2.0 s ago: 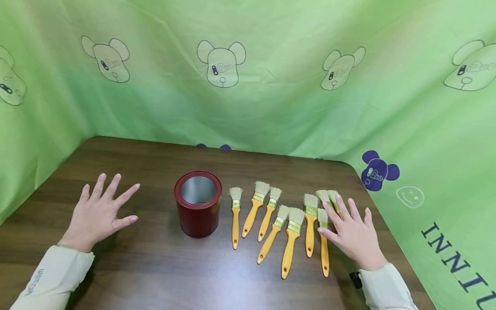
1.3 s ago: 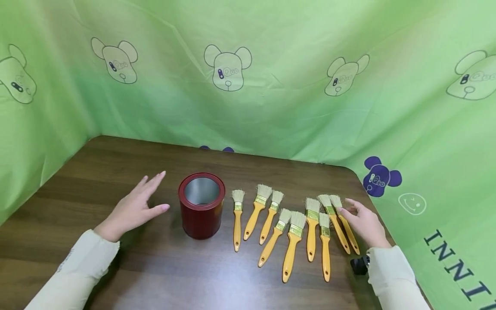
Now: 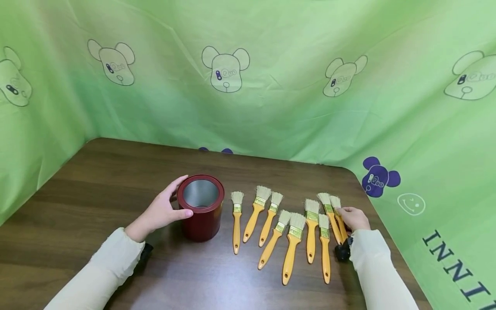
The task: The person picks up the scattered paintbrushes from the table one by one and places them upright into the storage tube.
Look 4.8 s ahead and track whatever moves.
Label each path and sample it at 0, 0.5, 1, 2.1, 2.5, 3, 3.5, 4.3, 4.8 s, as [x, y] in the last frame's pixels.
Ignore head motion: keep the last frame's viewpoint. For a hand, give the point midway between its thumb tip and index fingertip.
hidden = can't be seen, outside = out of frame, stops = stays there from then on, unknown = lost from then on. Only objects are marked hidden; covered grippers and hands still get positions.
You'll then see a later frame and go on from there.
narrow yellow-handled paintbrush: [340, 221] [340, 221] [340, 224] [329, 195] [317, 184] [286, 176] [253, 150] [207, 164] [205, 179]
right hand: [352, 210] [352, 211] [351, 215] [343, 181] [332, 173] [304, 163] [270, 139] [220, 154] [218, 170]

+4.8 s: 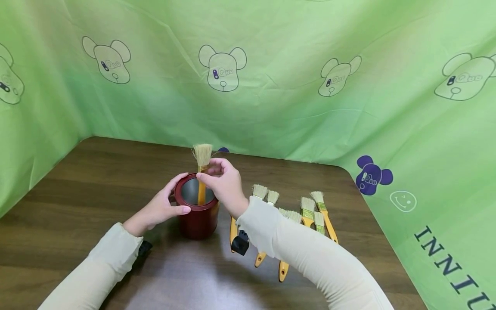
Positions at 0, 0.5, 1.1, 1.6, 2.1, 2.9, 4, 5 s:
narrow yellow-handled paintbrush: [202, 177] [198, 192] stops
narrow yellow-handled paintbrush: [325, 217] [325, 217] [325, 217] [325, 217] [327, 215] [330, 214] [311, 198] [243, 161]
right hand: [215, 168] [221, 171] [285, 169] [335, 182] [339, 204] [338, 214] [321, 188] [260, 151]

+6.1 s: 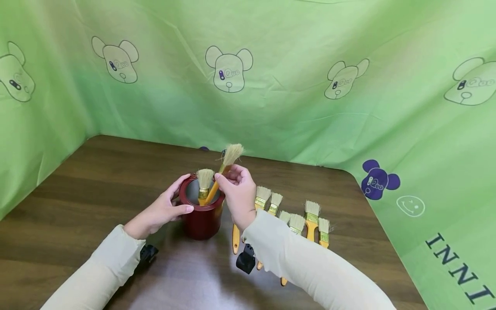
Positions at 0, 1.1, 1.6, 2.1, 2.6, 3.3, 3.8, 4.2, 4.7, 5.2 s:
narrow yellow-handled paintbrush: [221, 175] [208, 193] stops
narrow yellow-handled paintbrush: [324, 243] [324, 243] [324, 243] [324, 248] [326, 252] [338, 232] [325, 198] [311, 186] [279, 167] [239, 148]
right hand: [235, 170] [287, 186] [333, 214] [338, 235] [337, 243] [351, 224] [342, 195] [327, 183] [296, 162] [257, 144]

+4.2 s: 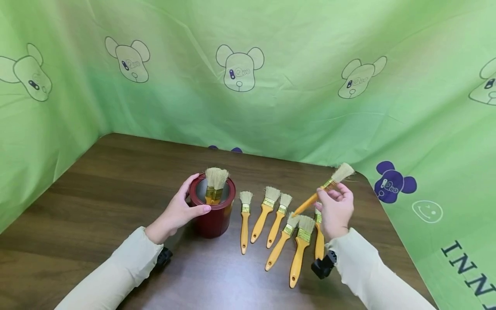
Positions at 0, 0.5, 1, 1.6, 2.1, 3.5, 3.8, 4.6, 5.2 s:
narrow yellow-handled paintbrush: [322, 191] [288, 171] [248, 151] [233, 163] [235, 171] [222, 195] stops
right hand: [338, 186] [307, 165] [266, 146] [250, 156] [251, 164] [315, 179] [349, 195] [335, 219] [333, 222]

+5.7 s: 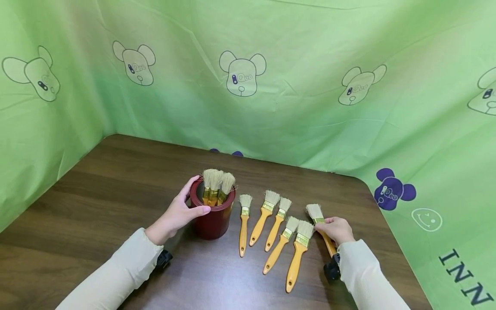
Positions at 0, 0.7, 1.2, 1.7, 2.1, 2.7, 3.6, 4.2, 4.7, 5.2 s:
wide yellow-handled paintbrush: [323, 232] [319, 207] [300, 191] [272, 176] [263, 166] [253, 158] [223, 167] [218, 182] [214, 200] [214, 200]
right hand: [333, 227] [331, 199] [311, 181] [283, 166] [277, 154] [266, 145] [238, 156] [233, 173] [246, 172] [288, 198]

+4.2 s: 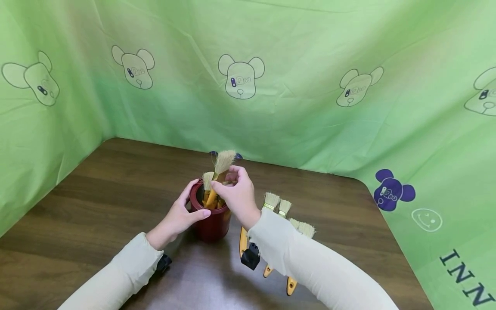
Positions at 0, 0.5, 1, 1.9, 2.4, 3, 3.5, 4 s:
wide yellow-handled paintbrush: [217, 184] [213, 202] stops
wide yellow-handled paintbrush: [291, 284] [291, 284] [291, 284] [297, 256] [312, 259] [327, 249] [327, 246] [326, 244]
right hand: [232, 175] [245, 173] [287, 200] [313, 245] [324, 246] [334, 244] [328, 240] [328, 242]

